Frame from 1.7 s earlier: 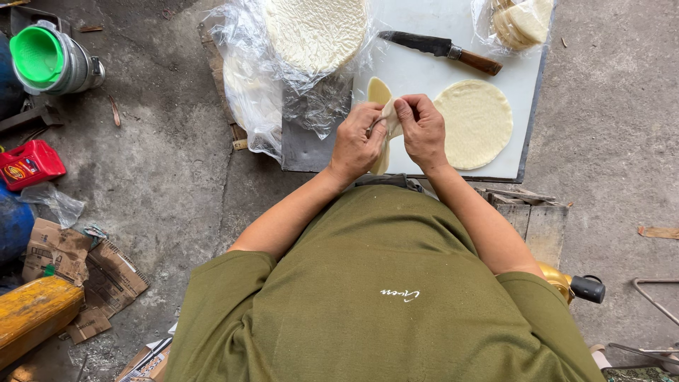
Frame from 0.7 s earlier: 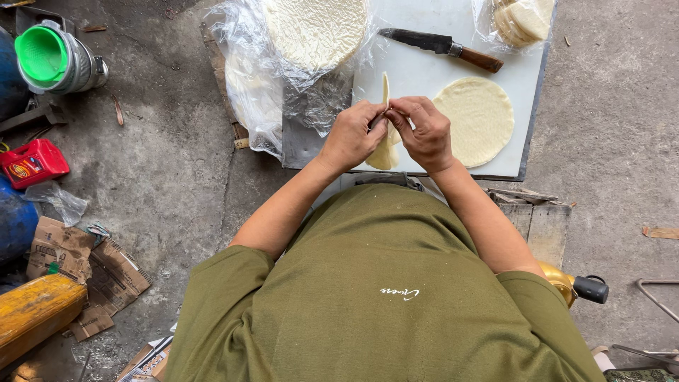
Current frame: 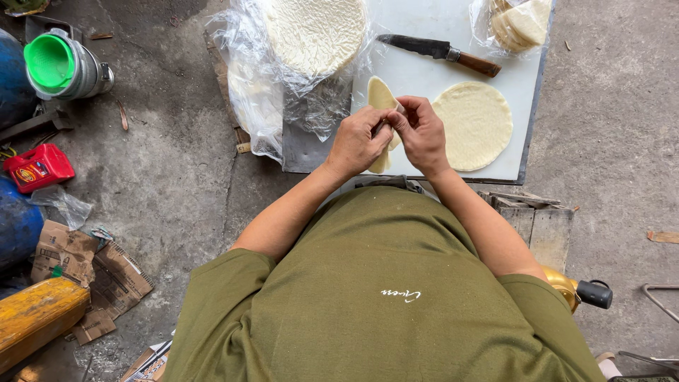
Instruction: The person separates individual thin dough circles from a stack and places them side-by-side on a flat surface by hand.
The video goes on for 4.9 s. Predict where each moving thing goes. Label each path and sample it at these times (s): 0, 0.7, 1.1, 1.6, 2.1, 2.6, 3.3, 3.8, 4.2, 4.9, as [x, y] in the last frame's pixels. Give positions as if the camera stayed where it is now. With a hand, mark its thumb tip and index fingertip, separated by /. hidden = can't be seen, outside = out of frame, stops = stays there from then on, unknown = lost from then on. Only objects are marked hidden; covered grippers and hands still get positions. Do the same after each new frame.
small stack of thin dough circles: [383, 121] [387, 121] [388, 122] [381, 122] [388, 115] [383, 121] [389, 118] [387, 106] [365, 111] [380, 142]
thin dough circle: hidden hidden hidden hidden hidden hidden [414, 112] [424, 101] [400, 106] [406, 124]
left hand: [390, 124]/[393, 113] [388, 117]/[378, 121] [388, 123]/[381, 127] [388, 110]/[381, 113] [385, 123]/[384, 118] [382, 110]/[380, 105] [367, 115]/[368, 111] [360, 103]/[367, 94] [366, 117]/[374, 121] [372, 115]/[379, 113]
right hand: [394, 117]/[398, 107] [400, 107]/[403, 107] [402, 107]/[401, 106] [395, 115]/[399, 111] [403, 104]/[402, 103] [395, 115]/[399, 113] [419, 104]/[422, 104] [442, 92]/[438, 98] [436, 106]/[414, 93] [399, 112]/[396, 112]

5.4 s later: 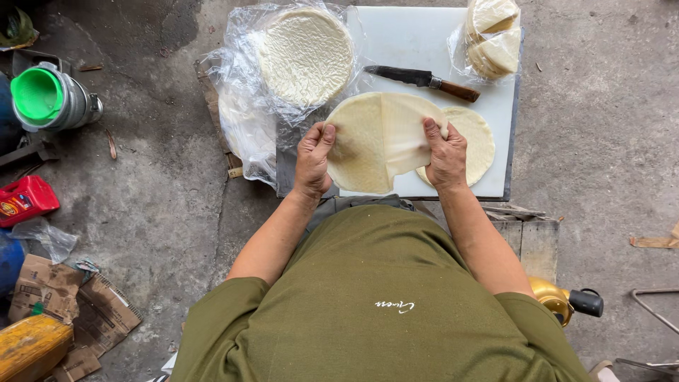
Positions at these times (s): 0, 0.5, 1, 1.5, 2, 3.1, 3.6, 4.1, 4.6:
small stack of thin dough circles: [363, 143] [353, 139] [364, 163] [375, 138] [361, 139] [335, 142] stops
thin dough circle: [412, 132] [407, 131] [403, 150] [416, 132] [442, 129] [459, 142] stops
left hand: [329, 127]/[337, 125] [325, 127]/[333, 132] [346, 147]/[356, 149] [371, 151]/[370, 145] [325, 134]/[331, 138] [431, 133]/[428, 133] [424, 126]/[419, 121] [419, 126]/[412, 122] [394, 132]/[388, 127]
right hand: [432, 121]/[425, 117] [433, 131]/[426, 124] [394, 145]/[395, 126] [375, 139]/[381, 134] [469, 117]/[464, 121] [478, 140]/[482, 139] [481, 133]/[491, 120] [480, 136]/[490, 124] [447, 146]/[460, 119]

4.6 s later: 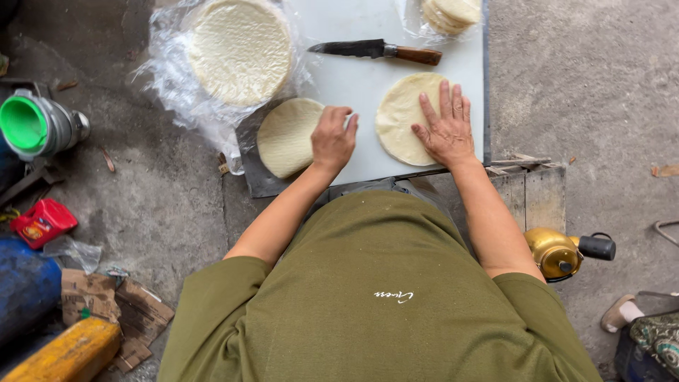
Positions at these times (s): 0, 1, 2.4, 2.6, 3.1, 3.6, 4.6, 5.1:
small stack of thin dough circles: [292, 137] [315, 148] [288, 136] [279, 135] [296, 145] [296, 157] [302, 162] [304, 159]
left hand: [353, 118]/[346, 114] [315, 180]/[300, 157] [283, 160]/[291, 148] [271, 156]/[282, 148] [292, 158]/[285, 152] [287, 165]/[280, 161] [282, 158]/[286, 160] [300, 153]/[288, 117]
right hand: [415, 123]/[426, 90] [323, 130]/[321, 134] [296, 174]/[298, 167] [299, 163]/[303, 159] [297, 158]/[303, 155] [303, 152]/[309, 125] [325, 130]/[328, 122] [312, 152]/[316, 145]

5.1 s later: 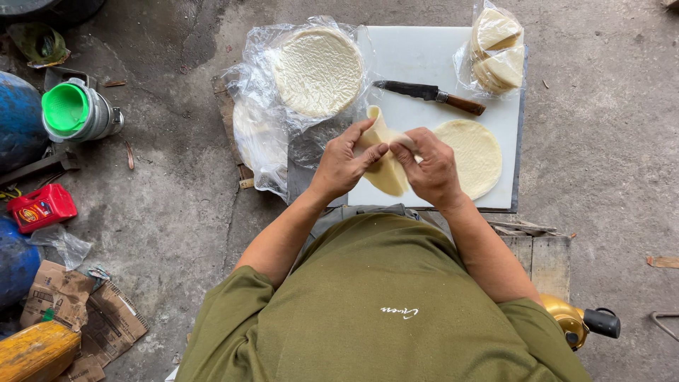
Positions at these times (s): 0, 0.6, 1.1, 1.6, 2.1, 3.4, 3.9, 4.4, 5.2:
small stack of thin dough circles: [384, 155] [383, 168] [382, 154] [380, 154] [370, 158] [366, 162] [368, 163] [369, 160] [373, 153]
thin dough circle: [405, 145] [412, 148] [424, 135] [430, 152] [467, 163] [463, 154] [465, 153] [457, 153] [457, 153]
left hand: [383, 148]/[375, 119] [392, 156]/[400, 130] [378, 144]/[390, 132] [354, 131]/[363, 130] [341, 142]/[347, 140] [343, 160]/[337, 153] [341, 173]/[337, 164] [338, 173]/[342, 165] [355, 174]/[357, 166]
right hand: [395, 149]/[400, 144] [403, 143]/[408, 130] [416, 144]/[417, 137] [447, 142]/[444, 143] [508, 151]/[503, 156] [482, 160]/[500, 143] [482, 161]/[500, 145] [464, 155]/[480, 143] [360, 175]/[361, 172]

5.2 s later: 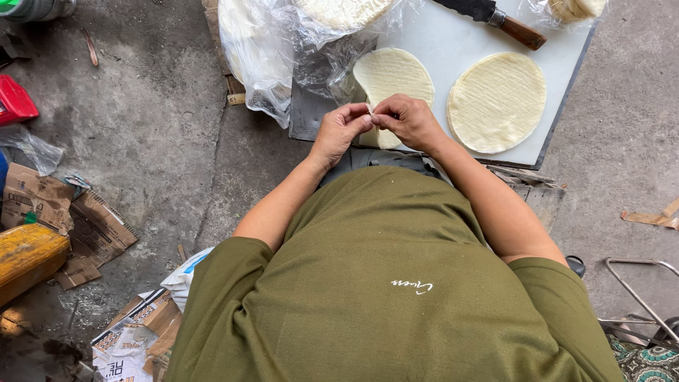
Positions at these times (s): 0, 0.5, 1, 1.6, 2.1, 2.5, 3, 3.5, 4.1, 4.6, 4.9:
small stack of thin dough circles: [393, 93] [394, 89] [398, 91] [404, 107] [414, 124] [421, 122] [440, 106] [484, 109] [539, 49] [413, 73] [413, 73]
thin dough circle: hidden hidden hidden hidden [407, 125] [399, 121] [421, 96] [410, 100] [324, 105] [446, 93] [477, 97]
left hand: [367, 117]/[369, 106] [377, 111]/[376, 87] [382, 100]/[382, 98] [395, 85]/[395, 79] [404, 85]/[395, 70] [401, 77]/[399, 73] [405, 78]/[407, 80] [378, 74]/[382, 80] [296, 80]/[304, 75] [420, 143]/[421, 126] [423, 110]/[421, 95]
right hand: [375, 120]/[375, 117] [385, 105]/[382, 96] [397, 99]/[400, 93] [405, 92]/[408, 81] [422, 90]/[425, 84] [429, 92]/[430, 88] [438, 95]/[435, 93] [525, 86]/[515, 84] [518, 49]/[511, 57] [492, 95]/[447, 82] [475, 102]/[473, 97]

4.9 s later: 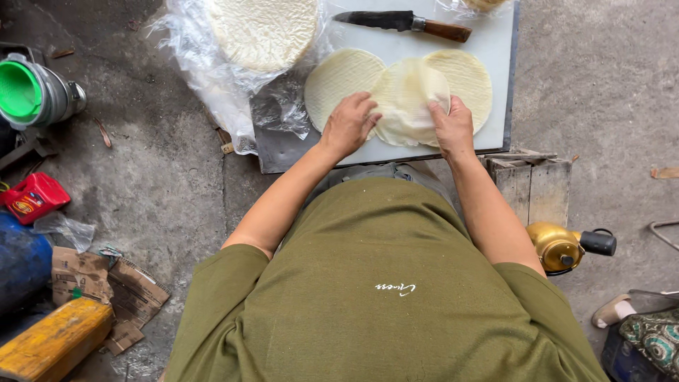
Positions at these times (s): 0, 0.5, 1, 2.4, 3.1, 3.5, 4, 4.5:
small stack of thin dough circles: [346, 92] [346, 92] [346, 92] [331, 114] [325, 117] [310, 84] [319, 117] [338, 122]
thin dough circle: [410, 103] [438, 100] stops
left hand: [382, 120]/[377, 107] [385, 109]/[381, 99] [390, 105]/[382, 107] [340, 115]/[329, 94] [340, 111]/[345, 94] [344, 115]/[347, 94] [334, 111]/[341, 109] [343, 106]/[351, 105]
right hand: [431, 101]/[430, 97] [467, 92]/[467, 89] [468, 100]/[481, 86] [362, 91]/[368, 89] [347, 104]/[349, 90] [347, 91]/[352, 84] [349, 97]/[349, 95] [359, 99]/[359, 96]

